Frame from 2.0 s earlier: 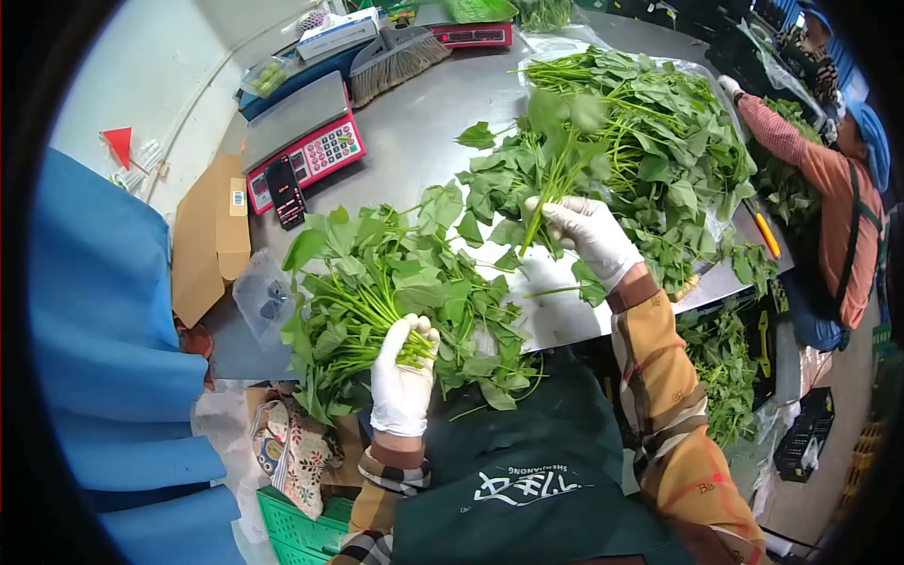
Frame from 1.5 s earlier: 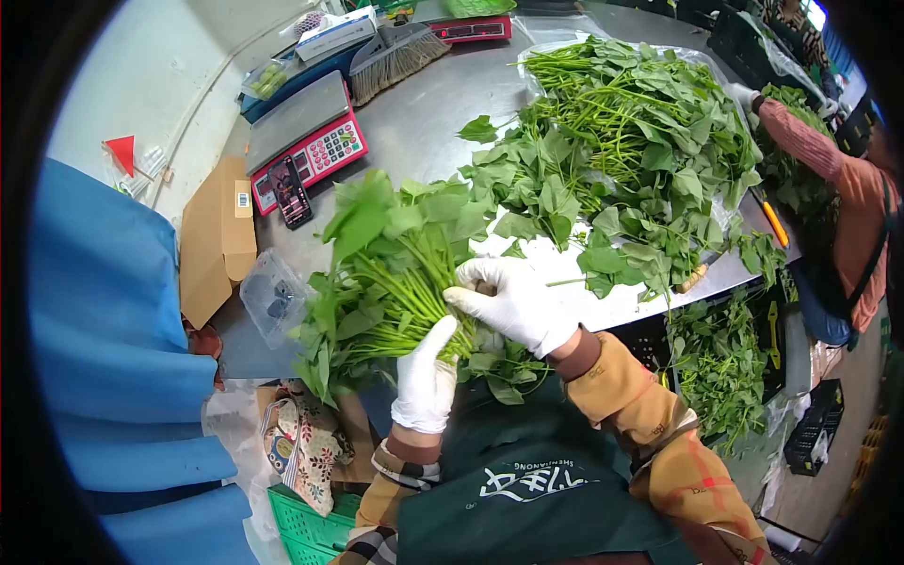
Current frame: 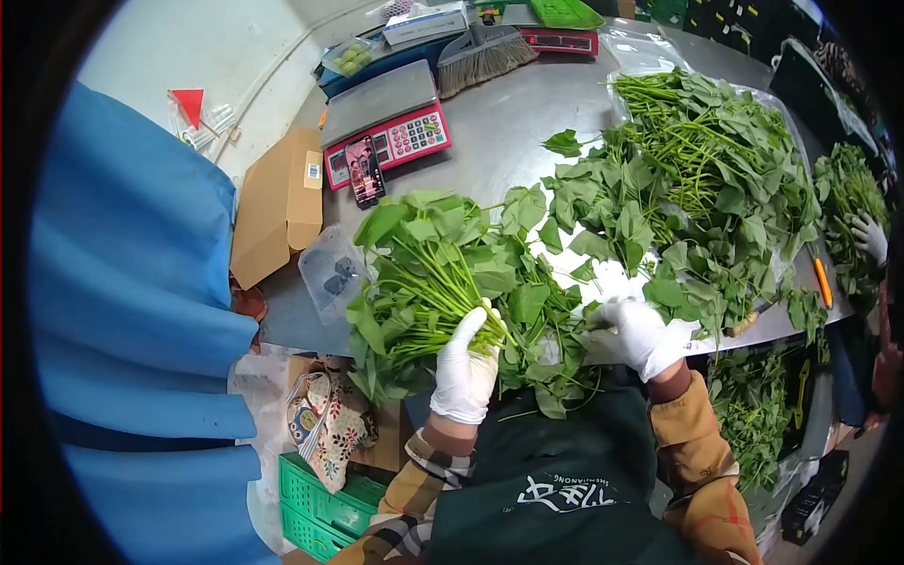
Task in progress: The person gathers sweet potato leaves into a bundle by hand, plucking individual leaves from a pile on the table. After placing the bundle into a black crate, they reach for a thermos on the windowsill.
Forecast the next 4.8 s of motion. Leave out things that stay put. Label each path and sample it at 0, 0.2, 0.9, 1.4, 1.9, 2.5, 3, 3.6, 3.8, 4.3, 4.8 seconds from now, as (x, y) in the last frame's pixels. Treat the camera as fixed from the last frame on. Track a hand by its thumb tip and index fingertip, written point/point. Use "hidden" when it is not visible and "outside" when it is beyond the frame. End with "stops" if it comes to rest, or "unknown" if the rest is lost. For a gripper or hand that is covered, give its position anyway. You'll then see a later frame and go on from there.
bundle of sweet potato leaves: (428, 287) (461, 291) (479, 300) (488, 303) (486, 303) (493, 296) (496, 298) (471, 283) (457, 281) (471, 271) (379, 266)
left hand: (475, 314)/(477, 300) (511, 325)/(511, 306) (535, 345)/(542, 332) (543, 342)/(550, 338) (538, 344)/(546, 338) (543, 344)/(548, 333) (539, 338)/(547, 339) (504, 321)/(507, 317) (489, 314)/(492, 310) (514, 327)/(521, 310) (420, 282)/(424, 271)
right hand: (593, 337)/(593, 324) (567, 316)/(572, 286) (535, 327)/(530, 320) (594, 276)/(605, 238) (567, 284)/(560, 257) (562, 299)/(560, 268) (631, 262)/(639, 253) (646, 247)/(638, 236) (629, 263)/(625, 251) (547, 340)/(545, 325) (608, 314)/(610, 290)

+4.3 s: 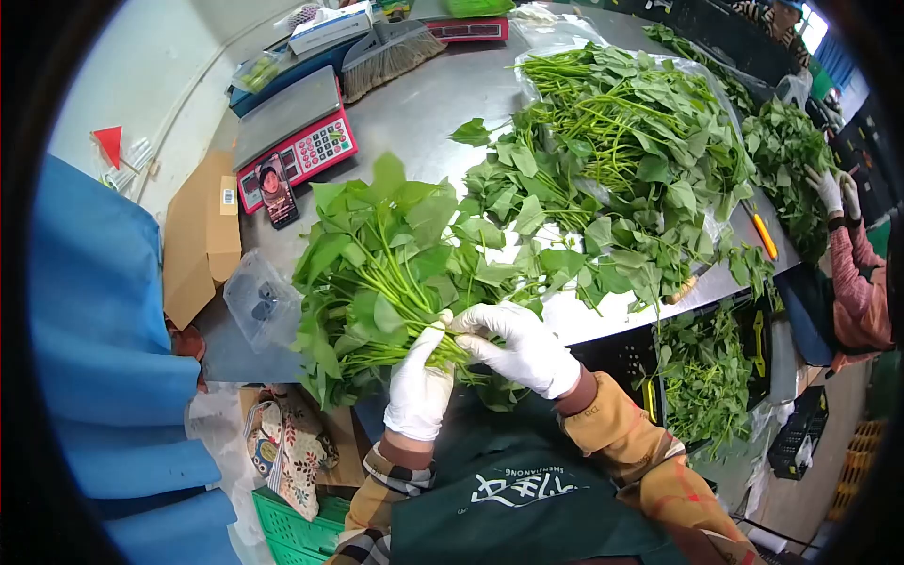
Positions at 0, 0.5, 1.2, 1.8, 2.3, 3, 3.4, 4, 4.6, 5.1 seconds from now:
bundle of sweet potato leaves: (379, 282) (287, 292) (325, 287) (358, 282) (356, 282) (373, 293) (382, 284) (423, 267) (387, 282) (387, 282)
left hand: (432, 332)/(438, 313) (330, 302)/(332, 290) unknown
right hand: (466, 342)/(461, 327) (530, 304)/(529, 279) (535, 248)/(534, 246) (574, 229)/(579, 229) (569, 224)/(567, 216) (481, 319)/(477, 302) (468, 334)/(459, 322) (507, 350)/(499, 333) (578, 240)/(580, 240) (556, 238)/(563, 233)

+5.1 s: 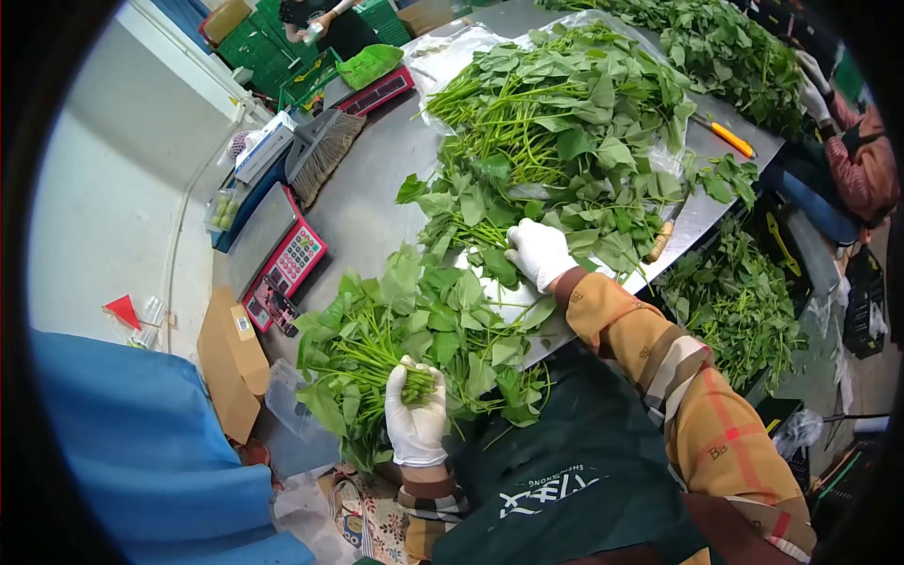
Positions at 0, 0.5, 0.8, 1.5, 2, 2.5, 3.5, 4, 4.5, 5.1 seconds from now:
bundle of sweet potato leaves: (364, 356) (368, 357) (365, 351) (367, 336) (369, 333) (353, 336) (336, 364) (345, 350) (370, 340) (384, 348)
left hand: (400, 369)/(400, 358) (403, 368)/(406, 357) (406, 361)/(407, 348) (418, 353)/(426, 333) (417, 357)/(419, 344) (392, 361)/(395, 346) (364, 377)/(367, 369) (397, 371)/(394, 353) (422, 370)/(423, 351) (414, 400)/(440, 374)
right hand: (511, 253)/(516, 245) (495, 238)/(501, 225) (468, 290)/(458, 266) (447, 357)/(431, 349) (439, 350)/(431, 329) (442, 373)/(434, 364) (525, 241)/(530, 239) (503, 268)/(498, 270) (462, 368)/(458, 353) (461, 359)/(457, 353)

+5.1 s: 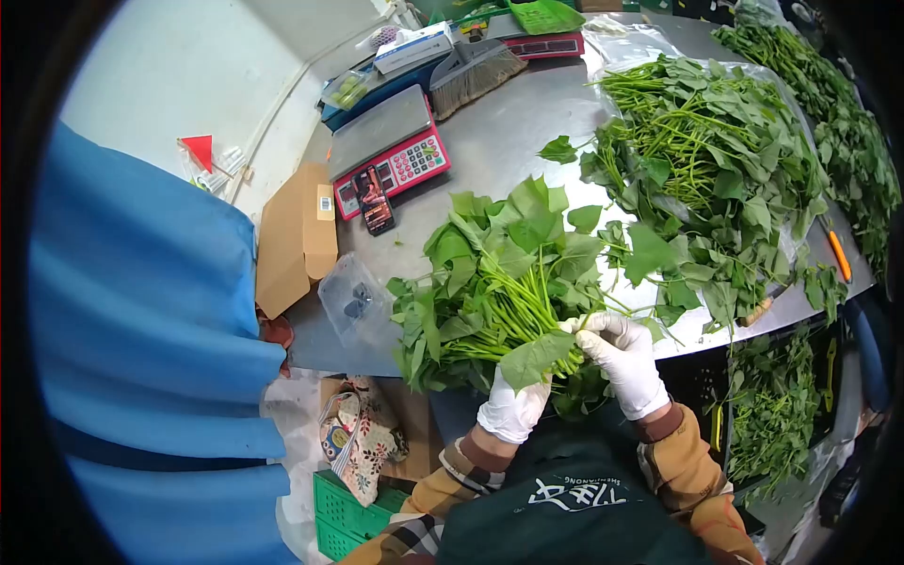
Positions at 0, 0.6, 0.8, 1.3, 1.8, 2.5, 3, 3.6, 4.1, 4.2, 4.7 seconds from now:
bundle of sweet potato leaves: (501, 290) (420, 279) (461, 280) (493, 275) (464, 280) (492, 285) (468, 275) (502, 284) (420, 266) (427, 266) (468, 274)
left hand: (505, 354)/(540, 339) (441, 319)/(461, 294) (481, 321)/(506, 301) (509, 328)/(513, 313) (510, 330)/(537, 316) (538, 333)/(535, 311) (491, 307)/(501, 300) (540, 330)/(533, 307) (448, 299)/(457, 290) (452, 303)/(461, 293) (493, 311)/(500, 300)
right hand: (580, 335)/(575, 327) (613, 340)/(618, 326) (565, 340)/(565, 285) (556, 350)/(555, 331) (564, 360)/(573, 330) (578, 327)/(572, 303) (577, 357)/(570, 333) (563, 326)/(563, 310) (611, 285)/(611, 265) (636, 253)/(638, 243) (631, 260)/(630, 265)

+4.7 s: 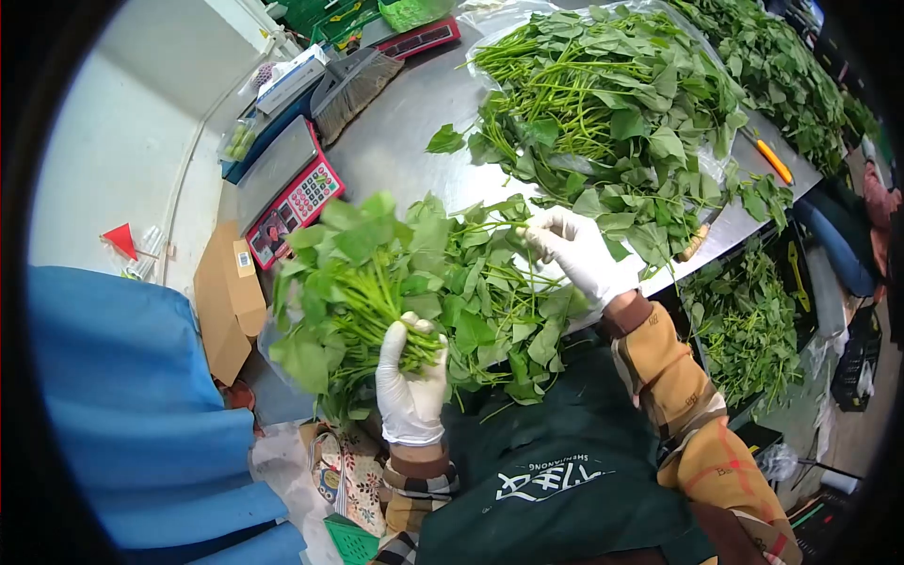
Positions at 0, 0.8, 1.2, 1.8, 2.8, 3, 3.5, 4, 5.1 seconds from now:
bundle of sweet potato leaves: (360, 299) (415, 296) (382, 302) (373, 305) (339, 328) (343, 332) (354, 330) stops
long leafy sweet potato sprig: hidden hidden hidden (483, 136) (361, 211) (364, 210) (360, 217) (324, 245) (342, 257)
left hand: (394, 330)/(400, 315) (449, 340)/(460, 328) (436, 328)/(431, 314) (420, 313)/(423, 306) (382, 326)/(389, 312) (386, 327)/(395, 313) (415, 324)/(407, 300) (421, 316)/(395, 302) (417, 337)/(429, 320)
right hand: (527, 234)/(529, 239) (479, 371)/(474, 362) (473, 353)/(468, 348) (501, 163)/(505, 150) (400, 227)/(403, 228) (402, 218)/(403, 220) (400, 225)/(401, 227) (375, 264)/(370, 253) (431, 342)/(420, 326)

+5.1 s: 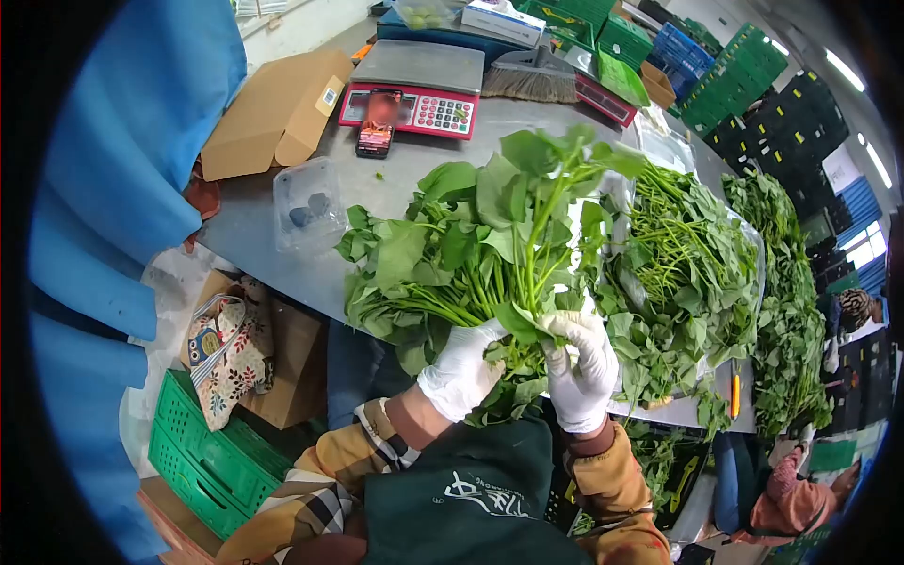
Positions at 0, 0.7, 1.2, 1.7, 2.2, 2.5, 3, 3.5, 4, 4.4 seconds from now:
bundle of sweet potato leaves: (441, 268) (428, 234) (443, 247) (485, 252) (478, 244) (500, 228) (621, 311) (658, 294) (662, 242) (630, 99)
left hand: (498, 318)/(515, 313) (468, 262)/(478, 258) (485, 284)/(494, 284) (533, 340)/(528, 300) (505, 292)/(514, 295) (545, 313)/(541, 287) (567, 347)/(569, 313) (588, 390)/(610, 345) (439, 277)/(421, 233) (439, 286)/(418, 241)
right hand: (544, 339)/(555, 323) (581, 339)/(589, 302) (501, 354)/(502, 338) (545, 313)/(553, 292) (533, 386)/(541, 367) (574, 342)/(595, 310) (532, 356)/(540, 337) (632, 338)/(604, 306) (639, 279)/(620, 266) (613, 148)/(614, 138)

